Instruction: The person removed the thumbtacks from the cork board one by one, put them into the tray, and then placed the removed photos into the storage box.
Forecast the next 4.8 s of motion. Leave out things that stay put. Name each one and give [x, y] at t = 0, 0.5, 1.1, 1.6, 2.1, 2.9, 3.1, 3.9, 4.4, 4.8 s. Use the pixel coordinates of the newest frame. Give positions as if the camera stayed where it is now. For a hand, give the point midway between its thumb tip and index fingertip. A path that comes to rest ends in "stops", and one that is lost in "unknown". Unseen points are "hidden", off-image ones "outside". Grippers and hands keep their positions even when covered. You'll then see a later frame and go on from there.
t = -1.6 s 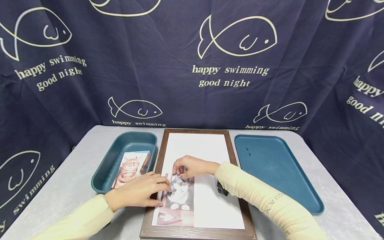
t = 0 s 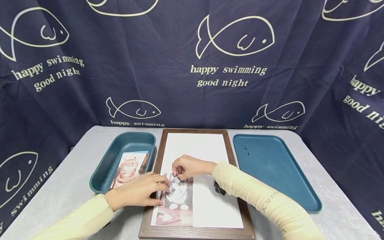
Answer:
small thumbtack: [177, 175] [176, 176] [176, 175] [177, 175] [176, 175] [178, 174] [179, 173] [190, 166] [203, 159] [215, 153]
right hand: [181, 177] [180, 177] [180, 176] [180, 177] [180, 177] [181, 174] [183, 173] [196, 166] [208, 157] [219, 151]

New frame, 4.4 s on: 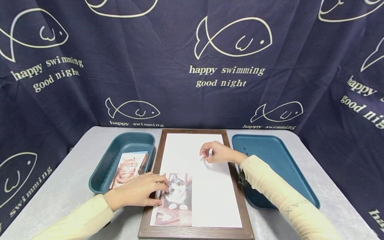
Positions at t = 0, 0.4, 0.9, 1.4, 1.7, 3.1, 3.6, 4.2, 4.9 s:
small thumbtack: [202, 159] [214, 153] [226, 151] [235, 149] [239, 149] stops
right hand: [207, 158] [218, 151] [230, 149] [240, 148] [243, 148] [242, 147] [230, 146] [215, 153] [204, 165]

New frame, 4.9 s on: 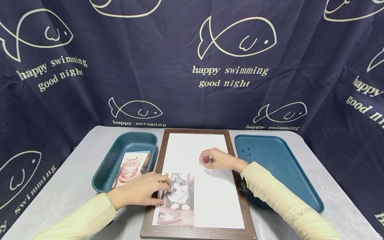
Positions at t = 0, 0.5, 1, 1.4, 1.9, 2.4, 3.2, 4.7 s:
right hand: [206, 165] [201, 171] [197, 174] [195, 175] [193, 176] [193, 177] [193, 176] [193, 171]

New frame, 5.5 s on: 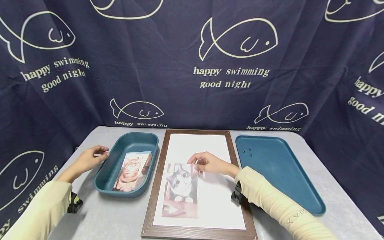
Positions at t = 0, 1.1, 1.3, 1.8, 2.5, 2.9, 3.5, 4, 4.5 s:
photo of a gray and white cat: [181, 189] [177, 167] [174, 163] [162, 158] [144, 159] [134, 158] [133, 165] [132, 167] [133, 169]
right hand: [195, 167] [195, 149] [192, 145] [181, 141] [164, 142] [155, 141] [149, 144] [149, 144] unknown

